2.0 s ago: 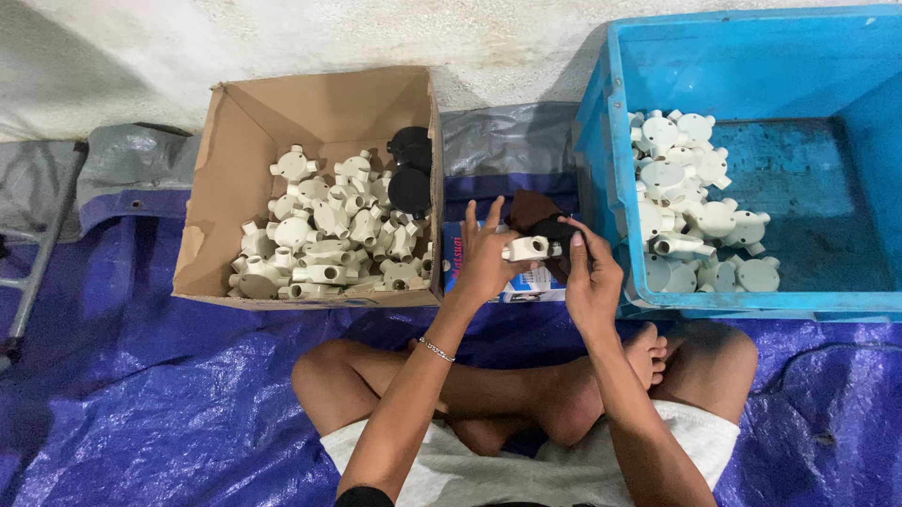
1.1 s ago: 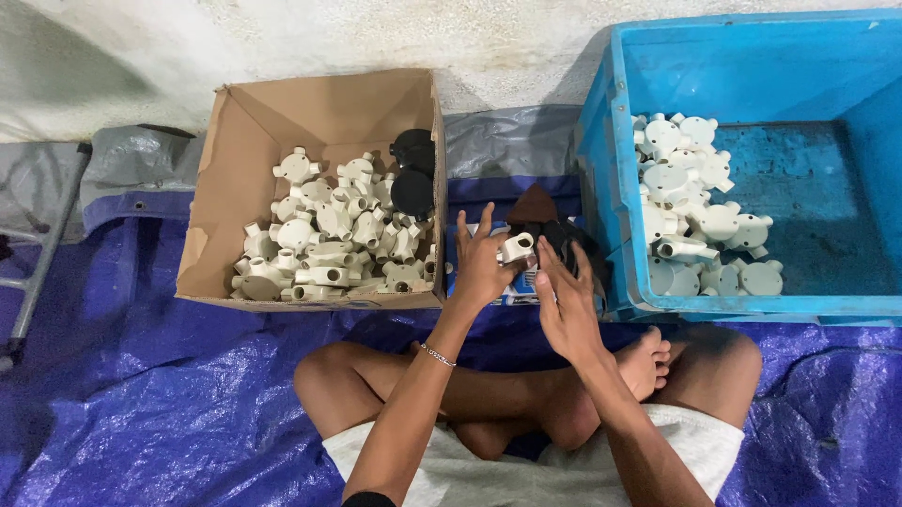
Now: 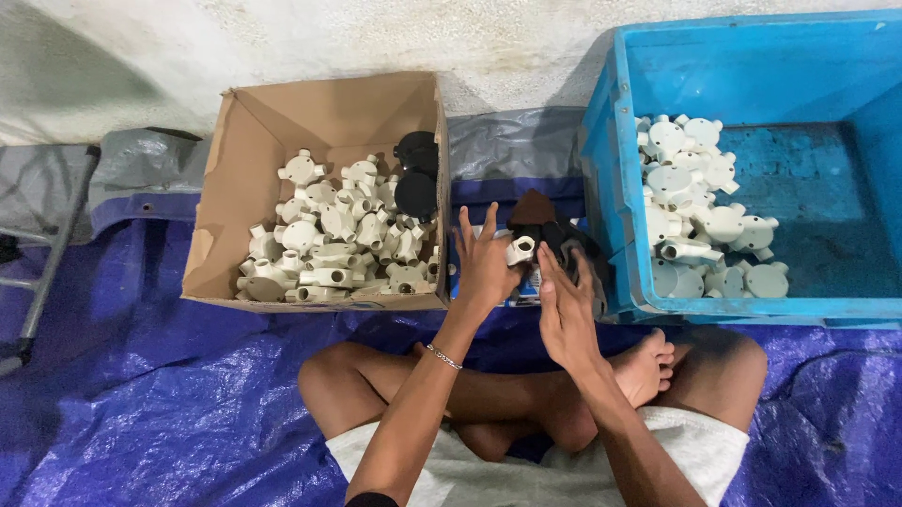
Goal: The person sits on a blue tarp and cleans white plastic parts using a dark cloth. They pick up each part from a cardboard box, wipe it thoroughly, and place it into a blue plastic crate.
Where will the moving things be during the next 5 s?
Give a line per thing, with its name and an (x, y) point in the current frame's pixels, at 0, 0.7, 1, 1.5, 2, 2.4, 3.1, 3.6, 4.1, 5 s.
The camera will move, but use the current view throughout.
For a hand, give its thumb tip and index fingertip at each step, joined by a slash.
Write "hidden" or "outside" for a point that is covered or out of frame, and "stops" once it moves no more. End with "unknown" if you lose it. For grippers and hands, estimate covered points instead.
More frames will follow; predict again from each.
left hand: (524, 268)/(515, 245) (531, 270)/(520, 248) (531, 264)/(512, 243) (537, 275)/(520, 253) (549, 269)/(529, 248) (539, 265)/(520, 248) (536, 267)/(517, 245) (533, 265)/(519, 245) (534, 257)/(510, 252) (537, 276)/(525, 253)
right hand: (548, 278)/(535, 247) (552, 250)/(536, 228) (557, 278)/(540, 248) (532, 246)/(530, 237) (557, 242)/(561, 232) (544, 241)/(539, 236) (531, 262)/(533, 233) (534, 271)/(537, 240) (572, 256)/(564, 241) (559, 243)/(547, 233)

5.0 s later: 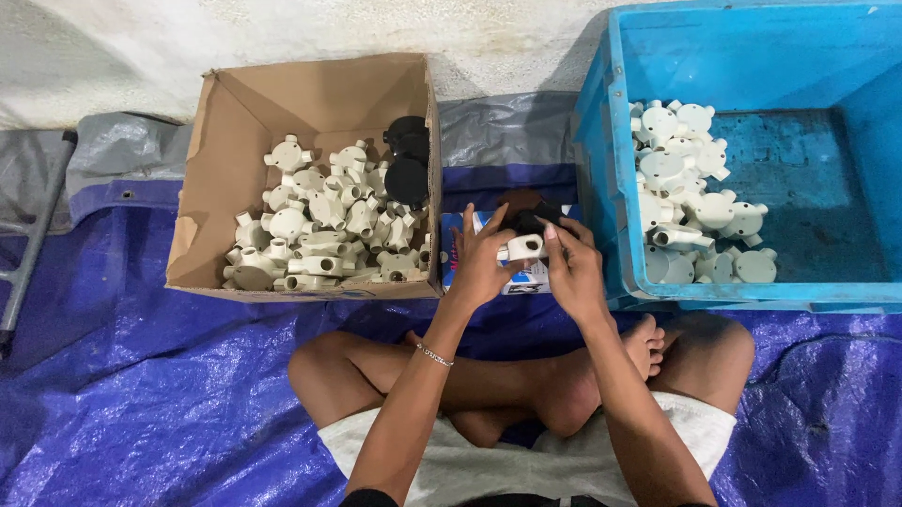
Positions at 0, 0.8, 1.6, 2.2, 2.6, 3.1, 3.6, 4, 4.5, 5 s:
white plastic junction box: (524, 248) (512, 256) (506, 237) (606, 189) (719, 189) (717, 217) (707, 220) (699, 223) stops
heap of white plastic parts: (328, 231) (328, 231) (328, 231) (328, 231) (328, 231) (328, 231) (328, 231) (328, 231) (328, 231) (351, 237)
left hand: (530, 264)/(518, 241) (520, 271)/(493, 248) (502, 261)/(484, 215) (583, 225)/(590, 160) (693, 213)/(697, 161) (699, 236)/(692, 211) (642, 171)/(649, 143) (446, 178)/(439, 153) (356, 198)/(347, 190) (341, 170)/(340, 165)
right hand: (552, 230)/(539, 220) (537, 232)/(543, 237) (519, 273)/(531, 203) (608, 226)/(614, 155) (718, 214)/(730, 154) (701, 237)/(714, 197) (657, 168)/(656, 135) (452, 172)/(454, 162) (377, 204)/(376, 187) (345, 148)/(344, 147)

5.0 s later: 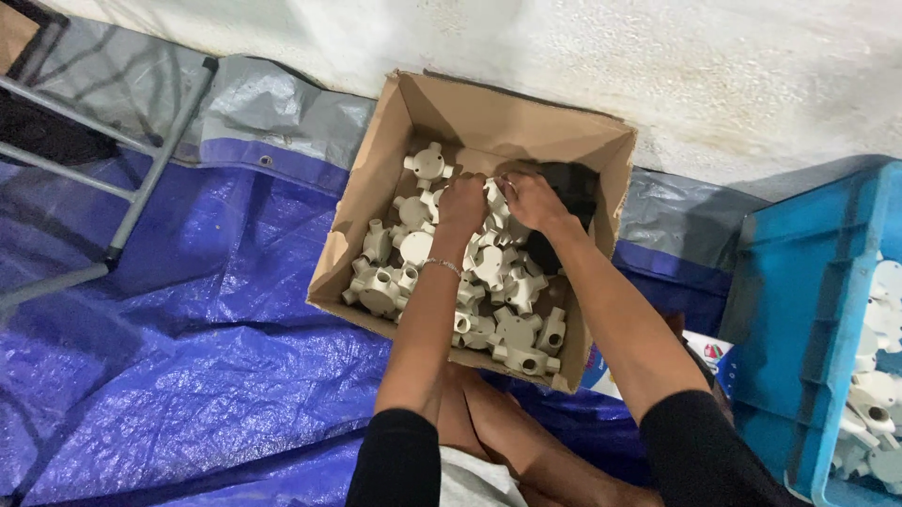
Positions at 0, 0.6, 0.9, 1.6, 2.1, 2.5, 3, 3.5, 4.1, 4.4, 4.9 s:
white plastic junction box: (427, 163) (427, 163) (427, 163) (427, 163) (427, 163) (427, 163) (427, 163) (450, 167) (470, 228) (469, 245) hidden
heap of white plastic parts: (472, 268) (470, 282) (471, 282) (472, 290) (480, 291) (481, 307) (482, 295) (476, 297) stops
left hand: (484, 196)/(483, 189) (486, 208)/(474, 213) (482, 201)/(468, 203) (488, 228)/(485, 228) (517, 254)/(498, 258) (517, 295)/(493, 284) (493, 239)/(493, 236) (446, 193)/(430, 179) (468, 186)/(462, 204) (483, 181)/(468, 215) (528, 262)/(498, 256)
right hand: (502, 181)/(498, 175) (480, 182)/(489, 185) (482, 193)/(505, 198) (467, 206)/(500, 206) (506, 249)/(529, 249) (522, 296)/(534, 280) (503, 256)/(513, 242) (456, 178)/(453, 159) (477, 190)/(486, 184) (474, 207)/(484, 210) (512, 267)/(519, 253)

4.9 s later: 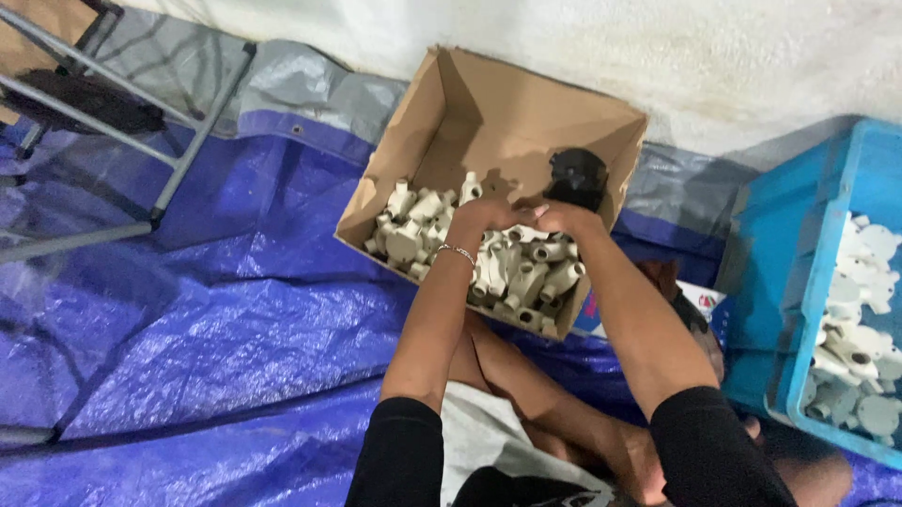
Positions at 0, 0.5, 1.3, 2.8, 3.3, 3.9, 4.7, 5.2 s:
white plastic junction box: hidden (550, 239) (648, 308) (635, 309) (645, 301) (654, 309) stops
dark cloth: (682, 307) (682, 307) (682, 307) (661, 315) (669, 326) (674, 323) (674, 327) (689, 339)
left hand: (531, 217)/(503, 218) (552, 268)/(527, 217) (620, 323)/(628, 280) (639, 332)/(634, 286) (633, 327)/(644, 285) (646, 339)/(656, 291) stops
right hand: (515, 213)/(522, 208) (542, 234)/(550, 211) (676, 292)/(671, 270) (644, 323)/(645, 303) (642, 330)/(651, 319) (661, 312)/(663, 308) (660, 322)/(663, 310) (671, 320)/(680, 311)

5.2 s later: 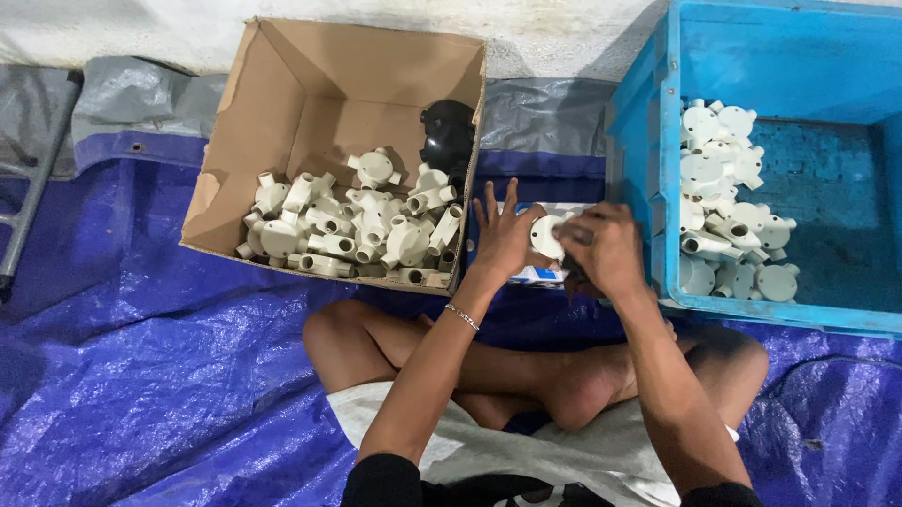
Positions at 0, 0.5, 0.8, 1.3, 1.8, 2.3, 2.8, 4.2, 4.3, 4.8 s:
dark cloth: (578, 253) (574, 257) (579, 260) (572, 254) (561, 260) (571, 268) (557, 261) (555, 278) (557, 268) (553, 268)
left hand: (549, 269)/(543, 218) (544, 272)/(550, 217) (539, 280)/(546, 224) (545, 283)/(545, 227) (536, 263)/(541, 225) (549, 273)/(543, 227) (535, 267)/(546, 217) (532, 269)/(532, 218) (529, 264)/(532, 216) (519, 264)/(528, 215)
right hand: (555, 240)/(561, 227) (554, 229)/(563, 220) (565, 206)/(571, 218) (554, 228)/(564, 225) (534, 258)/(538, 249) (558, 241)/(567, 231) (530, 266)/(532, 249) (540, 251)/(542, 237) (553, 236)/(559, 222) (543, 226)/(551, 223)

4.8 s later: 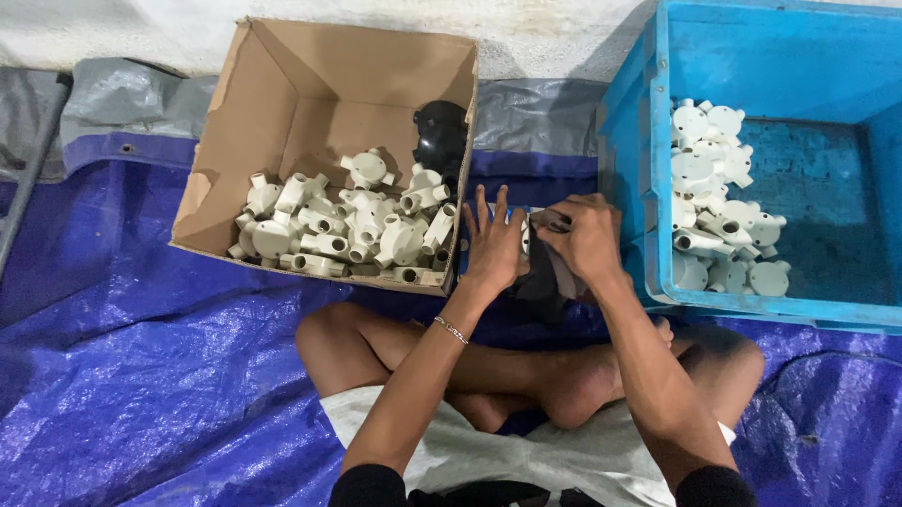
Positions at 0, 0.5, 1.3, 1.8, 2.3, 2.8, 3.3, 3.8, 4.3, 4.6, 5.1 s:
dark cloth: (547, 266) (546, 266) (547, 267) (558, 280) (551, 271) (556, 278) (553, 271) (567, 282) (553, 270) stops
left hand: (513, 263)/(522, 214) (517, 260)/(518, 214) (514, 261)/(516, 221) (526, 266)/(517, 217) (531, 272)/(518, 217) (534, 269)/(518, 217) (520, 265)/(529, 212) (517, 268)/(546, 216) (507, 251)/(534, 218) (521, 231)/(539, 217) (515, 230)/(538, 217)
right hand: (536, 224)/(544, 221) (534, 220)/(543, 220) (531, 230)/(548, 228) (533, 255)/(544, 243) (549, 242)/(556, 230) (528, 263)/(539, 251) (542, 248)/(539, 232) (539, 271)/(538, 255) (541, 244)/(532, 225) (530, 252)/(530, 238) (521, 251)/(527, 240)

